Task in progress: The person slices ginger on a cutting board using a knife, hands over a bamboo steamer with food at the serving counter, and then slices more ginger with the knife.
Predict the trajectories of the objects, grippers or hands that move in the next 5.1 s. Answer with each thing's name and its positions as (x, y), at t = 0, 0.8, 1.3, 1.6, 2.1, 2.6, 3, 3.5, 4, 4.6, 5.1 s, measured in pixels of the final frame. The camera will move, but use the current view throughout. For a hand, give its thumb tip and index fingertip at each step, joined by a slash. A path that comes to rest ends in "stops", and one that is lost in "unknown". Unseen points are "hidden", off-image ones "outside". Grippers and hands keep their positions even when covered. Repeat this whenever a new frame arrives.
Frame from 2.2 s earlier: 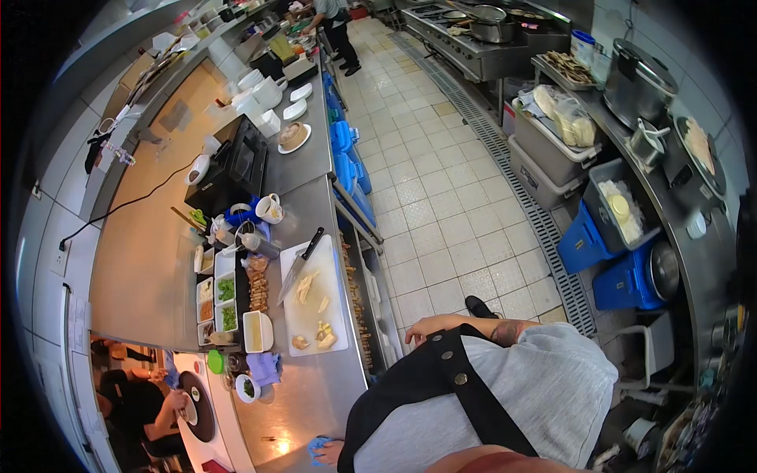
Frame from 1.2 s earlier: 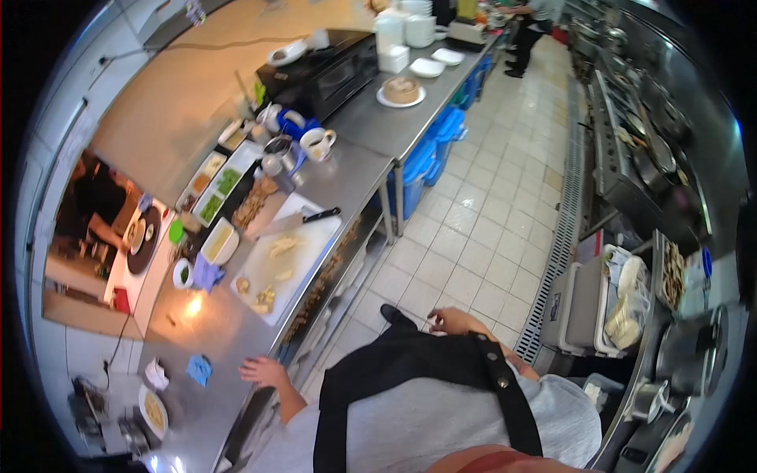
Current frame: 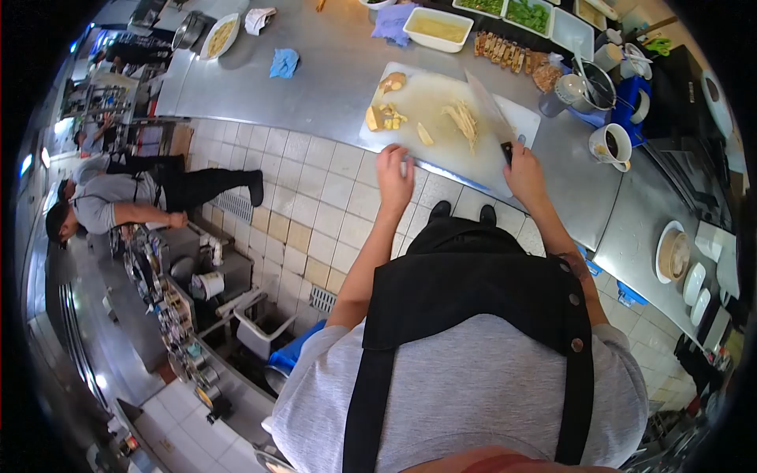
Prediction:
black-handled chef's knife: (496, 119) (449, 165) (446, 171) (444, 161) (443, 165) (439, 140) (447, 141) (448, 140) (447, 139) (441, 152) (443, 161)
left hand: (409, 161)/(405, 150) (423, 138)/(421, 136) (421, 137)/(421, 136) (421, 138)/(421, 137) (422, 138)/(421, 137) (422, 140)/(421, 138) (424, 143)/(423, 138) (424, 155)/(430, 149) (389, 181)/(388, 180) (422, 147)/(421, 138) (421, 138)/(421, 135)
right hand: (507, 164)/(514, 147) (466, 202)/(475, 197) (463, 211)/(475, 208) (459, 200)/(469, 194) (462, 205)/(471, 199) (460, 173)/(469, 166) (464, 178)/(474, 174) (465, 179)/(475, 175) (465, 178)/(475, 176) (460, 186)/(470, 181) (462, 196)/(473, 191)

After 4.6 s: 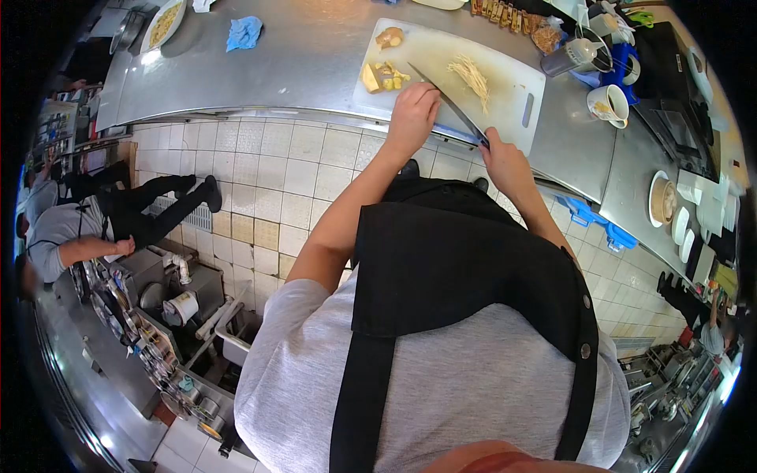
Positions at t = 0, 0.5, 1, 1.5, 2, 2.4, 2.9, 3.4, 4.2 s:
black-handled chef's knife: (457, 111) (465, 119) (457, 114) (457, 111) (436, 91) (449, 106) (448, 103) (436, 95) (444, 104)
right hand: (481, 147)/(491, 141) (490, 157)/(500, 151) (484, 153)/(489, 146) (486, 150)/(494, 142) (466, 124)/(472, 119) (478, 145)/(485, 141) (475, 140)/(485, 133) (463, 129)/(472, 123) (476, 140)/(479, 136)

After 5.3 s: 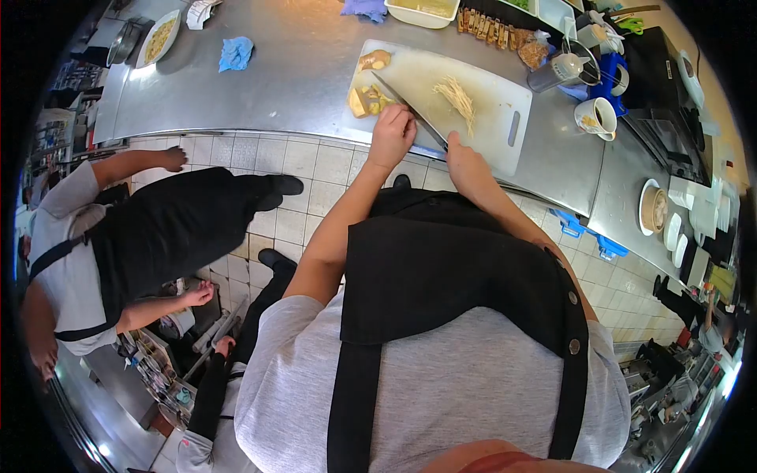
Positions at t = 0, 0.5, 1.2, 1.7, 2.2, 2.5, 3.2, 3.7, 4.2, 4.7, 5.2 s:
black-handled chef's knife: (416, 116) (420, 117) (418, 119) (421, 122) (422, 125) (415, 117) (419, 118) (437, 132) (440, 131) (458, 127) (464, 126)
left hand: (411, 122)/(411, 119) (412, 123)/(410, 121) (411, 124)/(411, 120) (411, 124)/(410, 121) (411, 124)/(409, 121) (410, 124)/(409, 121) (410, 123)/(410, 120) (409, 123)/(405, 119) (410, 124)/(404, 126) (408, 125)/(405, 124) (453, 140)/(456, 121)
right hand: (449, 151)/(454, 148) (445, 151)/(456, 146) (445, 153)/(456, 150) (447, 157)/(456, 153) (447, 163)/(458, 156) (447, 149)/(450, 147) (445, 154)/(454, 148) (459, 172)/(471, 165) (465, 171)/(475, 164) (479, 169)/(489, 163) (487, 175)/(497, 163)

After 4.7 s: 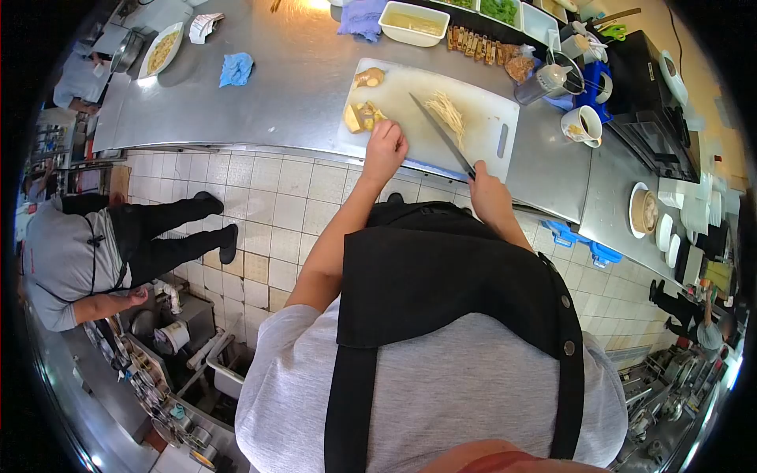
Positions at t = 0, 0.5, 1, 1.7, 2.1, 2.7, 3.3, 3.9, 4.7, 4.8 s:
black-handled chef's knife: (448, 141) (454, 139) (451, 134) (490, 174) (478, 169) (480, 155) (490, 156) (487, 172) (475, 159) (473, 153)
pile of julienned ginger: (447, 114) (447, 114) (447, 114) (448, 110) (452, 115) (457, 110) (452, 108) (462, 121) (449, 107) (454, 111)
left hand: (401, 139)/(398, 139) (444, 153)/(446, 134) (470, 174)/(481, 155) (455, 151)/(463, 129) (435, 125)/(436, 106) (440, 136)/(439, 117) (456, 140)/(459, 125) (463, 122)/(463, 118) (456, 138)/(470, 126) (446, 133)/(459, 117)
right hand: (470, 181)/(479, 174) (478, 186)/(487, 174) (486, 180)/(490, 172) (520, 217)/(527, 210) (506, 204)/(513, 199) (497, 187)/(504, 183) (514, 194)/(522, 183) (512, 202)/(514, 200) (495, 186)/(499, 187) (494, 187)/(497, 189)

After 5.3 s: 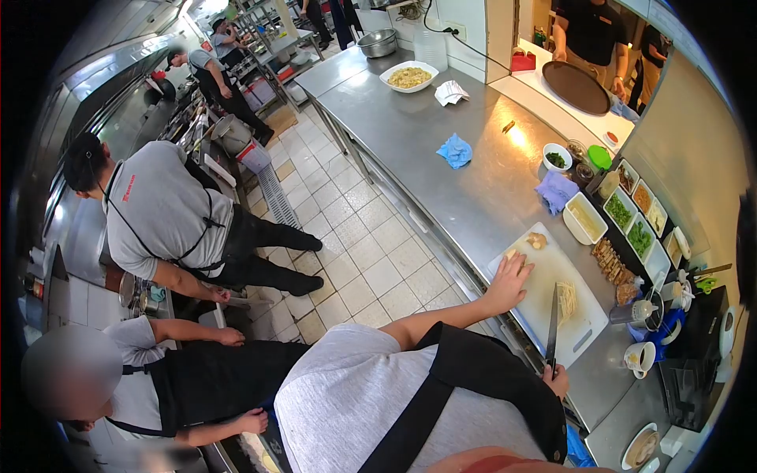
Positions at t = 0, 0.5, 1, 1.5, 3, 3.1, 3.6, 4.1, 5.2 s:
black-handled chef's knife: (552, 331) (553, 333) (553, 330) (557, 325) (581, 328) (581, 326) (575, 335) (610, 280) (607, 252)
pile of julienned ginger: (567, 300) (567, 300) (567, 300) (567, 300) (572, 302) (567, 299) (564, 293) (602, 229) (586, 224)
peeled ginger chunk: (511, 255) (511, 258) (509, 258) (533, 288) (546, 297) stops
left hand: (521, 292)/(532, 265) (510, 284)/(518, 254) (508, 274)/(519, 248) (533, 303)/(541, 275) (570, 318)/(564, 301) (565, 315)/(559, 298) (568, 299)/(559, 295) (596, 236)/(588, 226) (582, 217)/(585, 217)
right hand: (549, 365)/(551, 368) (547, 365)/(552, 365) (548, 366)/(551, 367) (554, 358)/(557, 360) (580, 355)/(574, 360) (581, 353)/(573, 360) (580, 353)/(577, 357) (615, 306)/(611, 308) (613, 276)/(607, 286)

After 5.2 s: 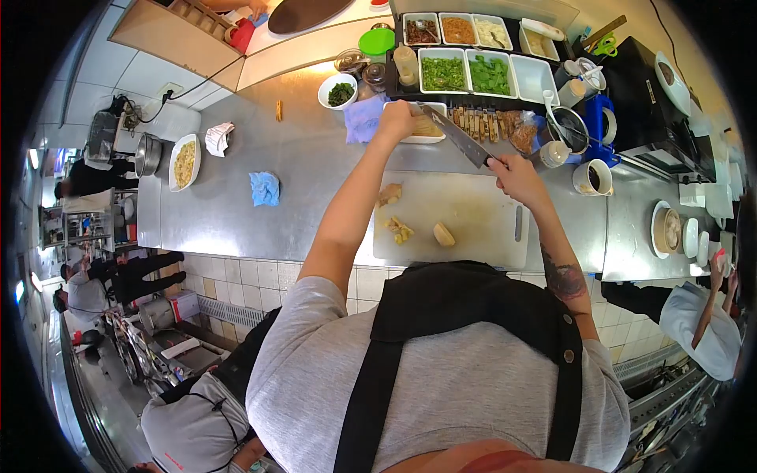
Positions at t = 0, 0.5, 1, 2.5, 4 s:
black-handled chef's knife: (461, 141) (453, 130) (452, 129) (493, 209) (494, 210)
left hand: (410, 120)/(414, 114) (423, 122)/(431, 107) (424, 121)/(426, 114) (365, 119)/(366, 109) (422, 270)/(415, 263)
right hand: (490, 161)/(493, 170) (480, 154)/(478, 168) (479, 153)/(482, 164) (511, 243)/(516, 226) (514, 232)/(515, 219)

